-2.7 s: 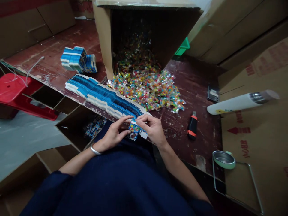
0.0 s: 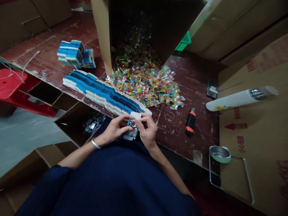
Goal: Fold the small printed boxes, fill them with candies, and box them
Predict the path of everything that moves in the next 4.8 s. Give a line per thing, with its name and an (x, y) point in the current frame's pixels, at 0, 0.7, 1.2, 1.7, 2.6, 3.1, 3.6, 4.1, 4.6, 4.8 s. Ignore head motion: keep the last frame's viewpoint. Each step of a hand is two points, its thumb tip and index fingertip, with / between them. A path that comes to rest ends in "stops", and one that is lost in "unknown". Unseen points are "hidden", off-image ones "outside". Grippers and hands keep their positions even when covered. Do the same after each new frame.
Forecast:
small blue printed box: (132, 127) (132, 128) (131, 134) (113, 140) (126, 132) (137, 128) (136, 125) (132, 130) (130, 130) (128, 131)
left hand: (135, 128)/(133, 119) (132, 130)/(133, 117) (131, 130)/(128, 123) (110, 142)/(116, 135) (126, 131)/(127, 124) (135, 130)/(133, 124) (135, 125)/(133, 115) (134, 126)/(127, 119) (131, 128)/(131, 119) (127, 127)/(128, 122)
right hand: (137, 120)/(137, 122) (133, 119)/(136, 120) (140, 123)/(137, 122) (175, 79)/(172, 81) (163, 127)/(165, 121) (166, 124)/(164, 121) (140, 124)/(139, 116) (133, 121)/(137, 121) (132, 120)/(135, 125) (134, 125)/(133, 124)

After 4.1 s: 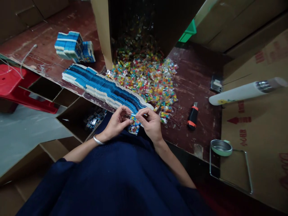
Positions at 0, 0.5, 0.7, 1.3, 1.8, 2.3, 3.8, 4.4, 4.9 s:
small blue printed box: hidden hidden hidden (146, 117) (136, 116) (134, 122) (133, 123) (117, 134) (140, 127)
clear packet of colorful candies: hidden hidden hidden hidden (163, 121) hidden hidden (165, 120) (152, 116)
left hand: (135, 120)/(129, 113) (133, 122)/(133, 113) (129, 121)/(130, 117) (121, 122)/(120, 119) (137, 112)/(141, 113) (137, 126)/(138, 122) (135, 123)/(136, 110) (116, 132)/(121, 122) (139, 130)/(141, 125)
right hand: (135, 115)/(139, 115) (134, 114)/(137, 119) (136, 119)/(135, 119) (145, 126)/(144, 123) (140, 134)/(139, 128) (139, 124)/(145, 117) (136, 112)/(139, 116) (164, 121)/(163, 117) (156, 118)/(152, 116)

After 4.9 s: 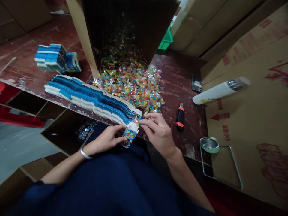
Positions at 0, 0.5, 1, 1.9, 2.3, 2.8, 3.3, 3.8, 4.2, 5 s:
small blue printed box: (130, 134) (129, 131) (128, 130) (126, 127) (125, 129) (123, 130) (80, 128) hidden hidden hidden
small blue printed box: (135, 121) (135, 121) (135, 121) (135, 121) (135, 121) (135, 121) (135, 121) (135, 123) (136, 123) (124, 126)
left hand: (128, 138)/(130, 132) (127, 134)/(130, 127) (128, 133)/(129, 121) (126, 129)/(126, 119) (127, 129)/(120, 119) (123, 130)/(122, 117) (83, 128)/(85, 119) (112, 131)/(113, 130) (118, 134)/(119, 135) (120, 129)/(127, 120)
right hand: (144, 124)/(139, 123) (135, 124)/(130, 121) (134, 122)/(134, 116) (128, 124)/(129, 119) (128, 120)/(130, 119) (124, 119)/(128, 123) (153, 114)/(154, 114) (131, 130)/(133, 116) (134, 134)/(134, 123) (127, 138)/(126, 123)

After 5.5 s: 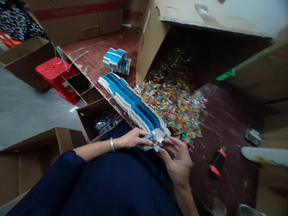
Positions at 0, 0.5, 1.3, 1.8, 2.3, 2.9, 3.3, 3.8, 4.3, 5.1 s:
small blue printed box: (152, 140) (153, 137) (148, 144) (148, 149) (149, 152) (131, 146) (155, 145) (161, 143) (160, 146) (155, 144)
left hand: (156, 146)/(153, 146) (153, 140)/(153, 124) (149, 146)/(149, 132) (150, 149)/(154, 138) (151, 151)/(155, 142) (132, 145)/(137, 137) (155, 148)/(153, 142) (163, 146)/(162, 129) (162, 146)/(160, 134) (153, 142)/(156, 136)
right hand: (157, 146)/(163, 140) (157, 135)/(160, 129) (154, 138)/(155, 139) (156, 140)/(156, 144) (157, 143)/(159, 148) (184, 147)/(188, 150) (192, 148)/(193, 148) (167, 144)/(170, 136) (168, 141)/(171, 139) (170, 140)/(167, 138)

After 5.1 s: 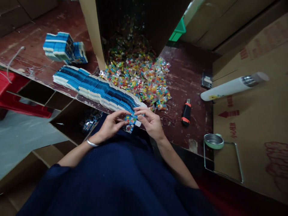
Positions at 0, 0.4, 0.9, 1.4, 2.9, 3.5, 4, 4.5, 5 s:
small blue printed box: hidden (140, 115) (139, 117) (132, 123) (127, 121) (126, 125) (108, 135) (140, 121) (136, 118)
clear packet of colorful candies: hidden hidden hidden hidden hidden (163, 107) (164, 109) (150, 110) hidden
left hand: (128, 121)/(129, 115) (100, 114)/(101, 104) (134, 115)/(132, 120) (132, 131)/(138, 121) (128, 122)/(122, 115) (128, 123)/(127, 117) (105, 134)/(109, 132) (139, 125)/(137, 119) (136, 119)/(133, 110)
right hand: (140, 114)/(138, 113) (138, 125)/(141, 118) (144, 126)/(142, 126) (132, 129)/(134, 118) (129, 114)/(133, 114) (130, 120)/(131, 118) (161, 110)/(161, 107) (151, 108)/(154, 104) (139, 115)/(139, 111)

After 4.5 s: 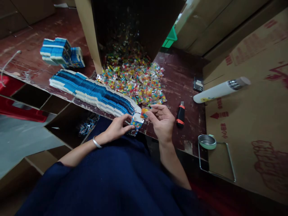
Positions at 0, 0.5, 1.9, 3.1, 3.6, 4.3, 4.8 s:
small blue printed box: (136, 124) (133, 120) (101, 116) hidden hidden hidden hidden
small blue printed box: hidden hidden (136, 122) (128, 122) (129, 120) (127, 124) (126, 126)
left hand: (136, 127)/(133, 121) (132, 122)/(129, 113) (102, 119)/(104, 114) (129, 126)/(130, 124) (128, 124)/(126, 111) (126, 125)/(123, 114) (125, 126)/(127, 113)
right hand: (146, 111)/(149, 107) (135, 118)/(135, 114) (131, 131)/(132, 120) (131, 124)/(137, 119) (130, 119)/(133, 112) (126, 116)/(130, 116) (127, 115)/(131, 119)

